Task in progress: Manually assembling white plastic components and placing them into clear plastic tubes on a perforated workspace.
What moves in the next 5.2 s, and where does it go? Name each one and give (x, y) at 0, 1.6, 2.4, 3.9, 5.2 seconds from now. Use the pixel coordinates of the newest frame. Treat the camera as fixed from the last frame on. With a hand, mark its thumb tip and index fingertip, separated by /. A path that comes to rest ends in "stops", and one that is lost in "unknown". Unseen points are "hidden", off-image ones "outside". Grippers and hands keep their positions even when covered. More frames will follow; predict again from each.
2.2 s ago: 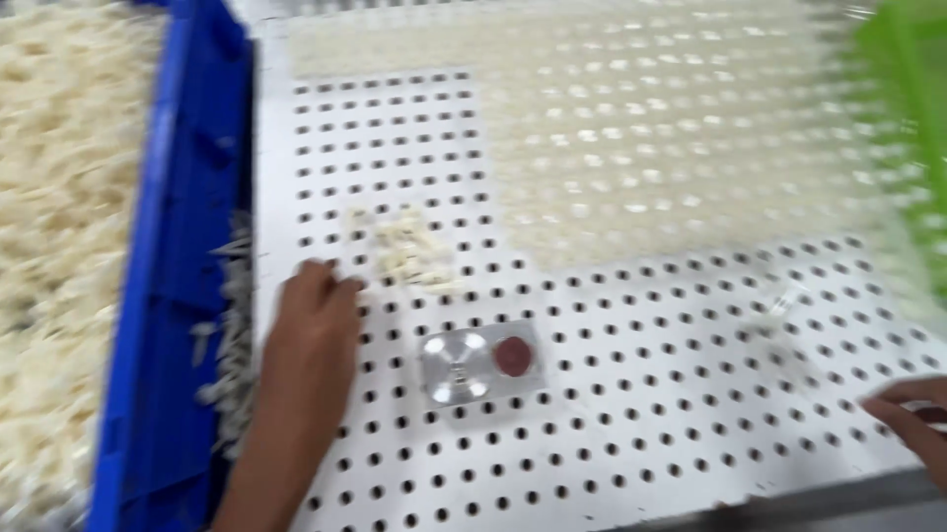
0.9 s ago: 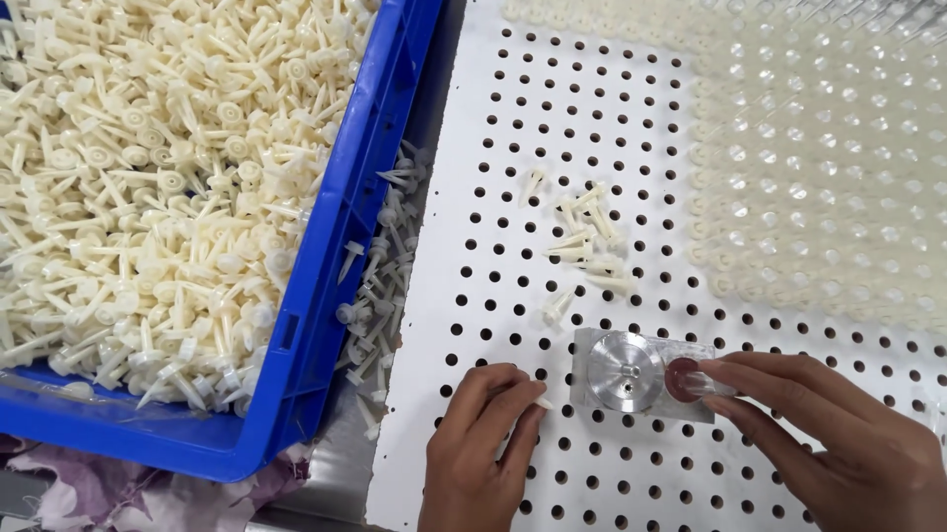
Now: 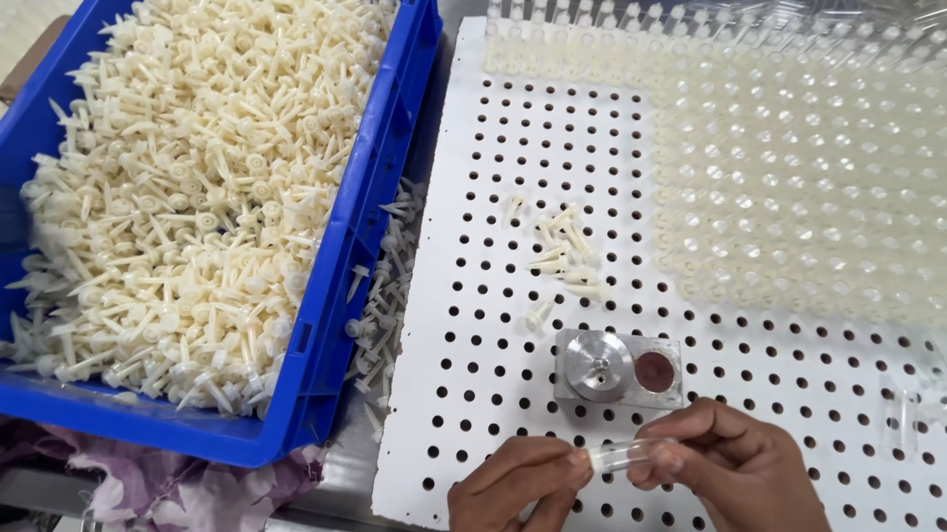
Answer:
clear plastic tube: hidden outside (680, 378) (635, 428) hidden
white plastic pin: (539, 313) (523, 337) (511, 393) (591, 433) hidden
left hand: (581, 473)/(581, 456) (516, 349)/(520, 314) (508, 405)/(509, 380) (574, 437)/(577, 424) (503, 309)/(533, 255)
right hand: (664, 448)/(661, 436) outside (698, 394)/(697, 362) (662, 425)/(661, 416) (719, 95)/(730, 49)

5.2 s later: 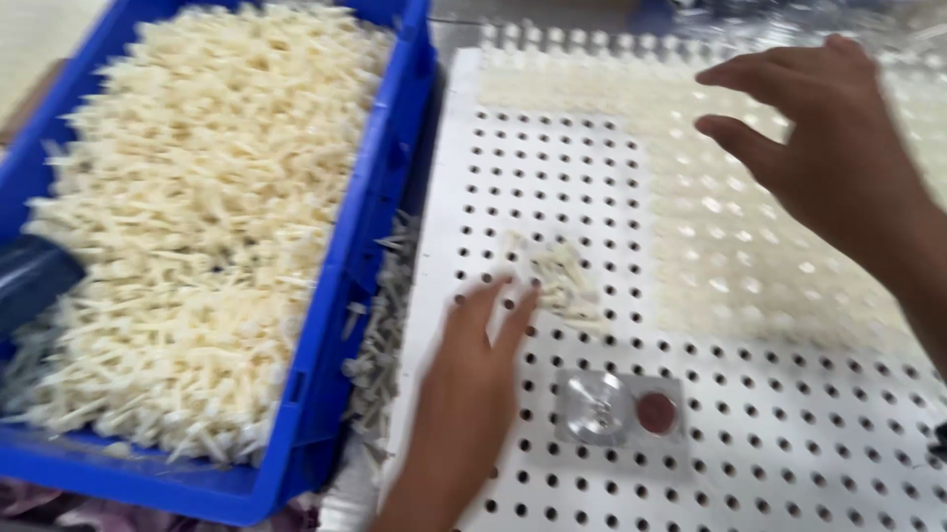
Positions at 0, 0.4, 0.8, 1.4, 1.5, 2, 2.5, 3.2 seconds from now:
clear plastic tube: hidden outside (775, 450) (658, 421) (655, 420) (627, 458) (618, 452) (613, 421)
white plastic pin: (511, 244) (511, 244) hidden hidden hidden (566, 467) (586, 471) (582, 437)
left hand: (497, 356)/(525, 299) (483, 280)/(505, 243) (478, 273)/(511, 233) (442, 328)/(460, 305) (449, 349)/(458, 327) (545, 469)/(554, 453) (566, 488)/(573, 478) (564, 457)/(571, 438)
right hand: (703, 134)/(711, 89) outside (797, 472)/(786, 425) (671, 443)/(662, 399) (668, 440)/(661, 399) (660, 459)/(651, 428) (652, 435)/(642, 437) (645, 403)/(642, 416)

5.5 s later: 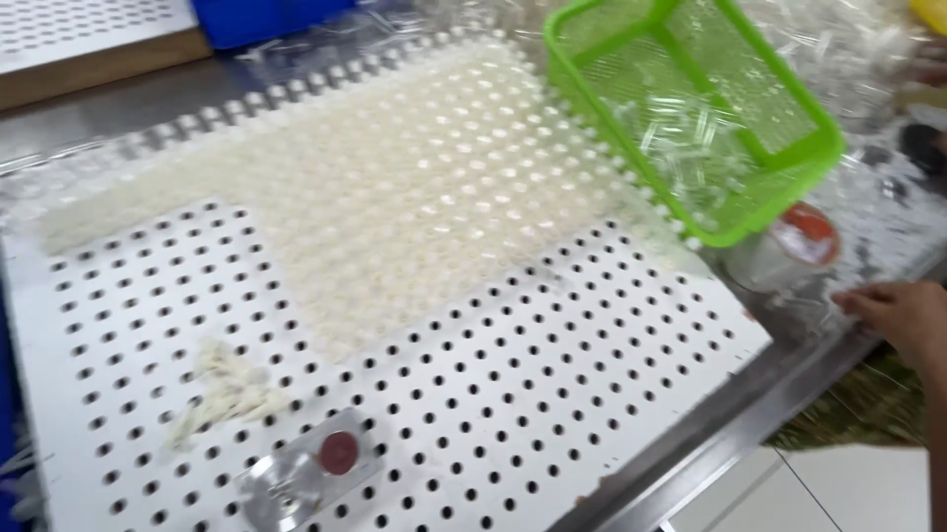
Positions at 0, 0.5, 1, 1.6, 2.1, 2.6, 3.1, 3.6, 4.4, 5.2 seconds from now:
clear plastic tube: hidden hidden (502, 355) (352, 474) outside (374, 528) hidden hidden hidden hidden
clear plastic tube: hidden hidden hidden hidden hidden hidden hidden hidden (475, 356) (339, 472)
white plastic pin: hidden hidden (161, 454) (161, 454) (161, 454) (161, 454) (161, 454) (161, 454) outside outside
right hand: (848, 287)/(858, 291) (671, 188)/(678, 186) (505, 380)/(486, 356) (371, 481)/(359, 454) (397, 517)/(389, 492) (390, 491)/(393, 491) (223, 217)/(222, 207) (208, 220)/(190, 193) (476, 371)/(471, 350) (358, 487)/(340, 457)

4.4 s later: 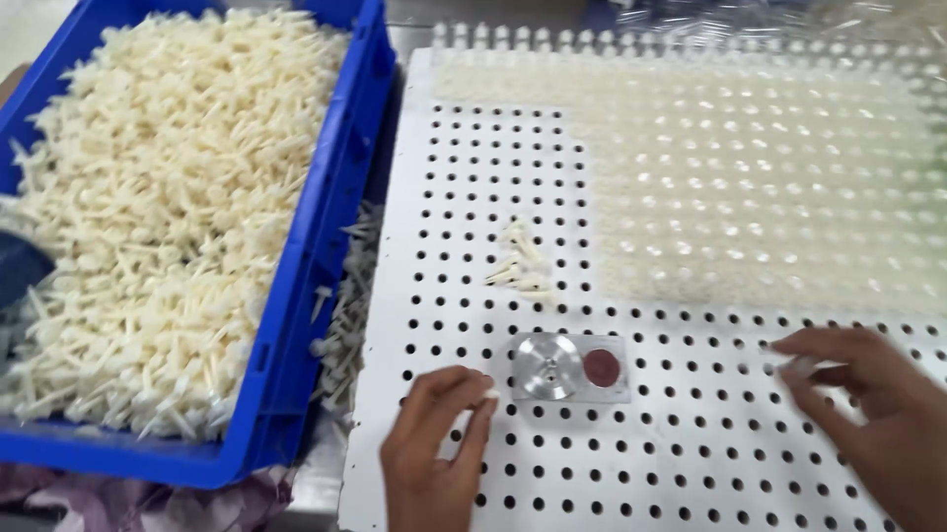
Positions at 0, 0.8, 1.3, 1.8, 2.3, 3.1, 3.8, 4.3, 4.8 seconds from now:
handful of white plastic pins: hidden hidden hidden hidden hidden hidden (170, 280) (144, 245) (417, 308)
clear plastic tube: (784, 359) (615, 377) (595, 436) (586, 446) hidden hidden hidden hidden hidden
white plastic pin: (490, 393) (488, 414) (540, 448) (555, 458) hidden hidden hidden hidden hidden
left hand: (483, 403)/(478, 380) (482, 423)/(481, 402) (519, 453)/(526, 439) (538, 470)/(537, 463) (500, 417)/(475, 360) (133, 295)/(54, 261) (134, 221)/(168, 214) (118, 231)/(104, 211) (384, 297)/(388, 267)
right hand: (779, 373)/(781, 351) (629, 399)/(622, 366) (628, 436)/(627, 410) (611, 428)/(605, 427) (638, 180)/(639, 159) (268, 189)/(252, 99) (132, 195)/(159, 187) (156, 197)/(146, 175) (445, 262)/(412, 256)

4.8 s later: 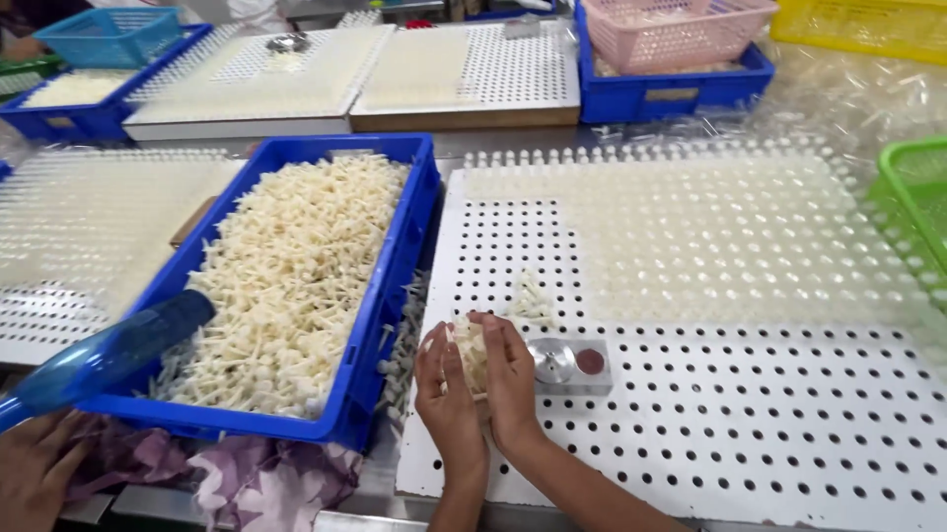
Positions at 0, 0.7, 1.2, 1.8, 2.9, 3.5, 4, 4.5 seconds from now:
metal jig block with red disc: (570, 365) (570, 365) (589, 383) (607, 400) (587, 416) stops
handful of white plastic pins: (472, 359) (487, 381) (497, 371) (490, 377) (472, 382) (482, 405) (477, 387) (475, 408)
left hand: (448, 348)/(450, 329) (460, 370)/(452, 335) (508, 390)/(497, 353) (566, 501)/(493, 403) (549, 471)/(490, 416) (446, 462)/(432, 412) (467, 458)/(443, 393) (405, 444)/(396, 401)
right hand: (492, 322)/(467, 321) (511, 298)/(499, 286) (509, 342)/(514, 325) (635, 459)/(627, 376) (499, 392)/(483, 358) (508, 388)/(509, 362) (561, 365)/(555, 358) (538, 390)/(501, 378)

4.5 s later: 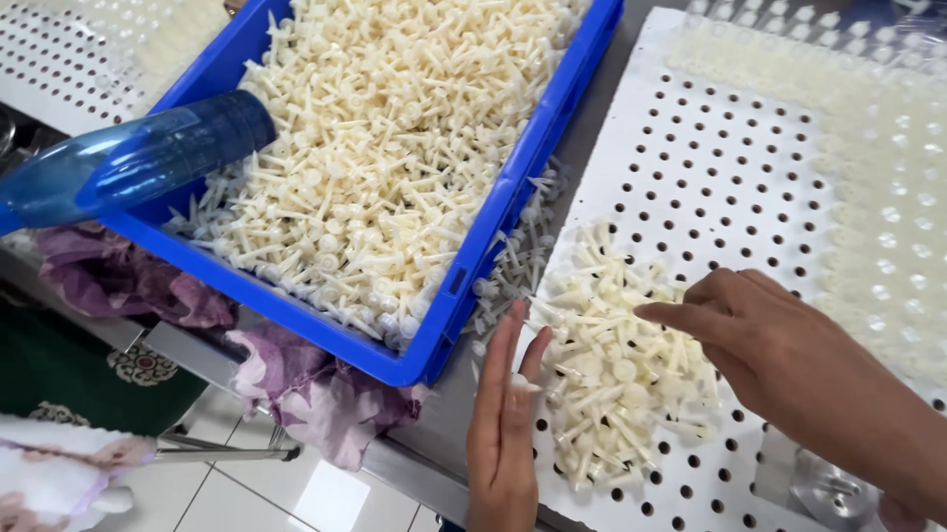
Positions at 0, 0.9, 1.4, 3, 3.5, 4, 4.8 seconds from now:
handful of white plastic pins: (614, 362) (614, 360) (628, 375) (618, 332) stops
left hand: (519, 390)/(508, 321) (541, 395)/(503, 329) (533, 358)/(530, 301) (381, 473)/(401, 459) (425, 418)/(427, 395) unknown
right hand: (695, 354)/(643, 321) (711, 279)/(617, 266) (718, 276)/(622, 266) unknown

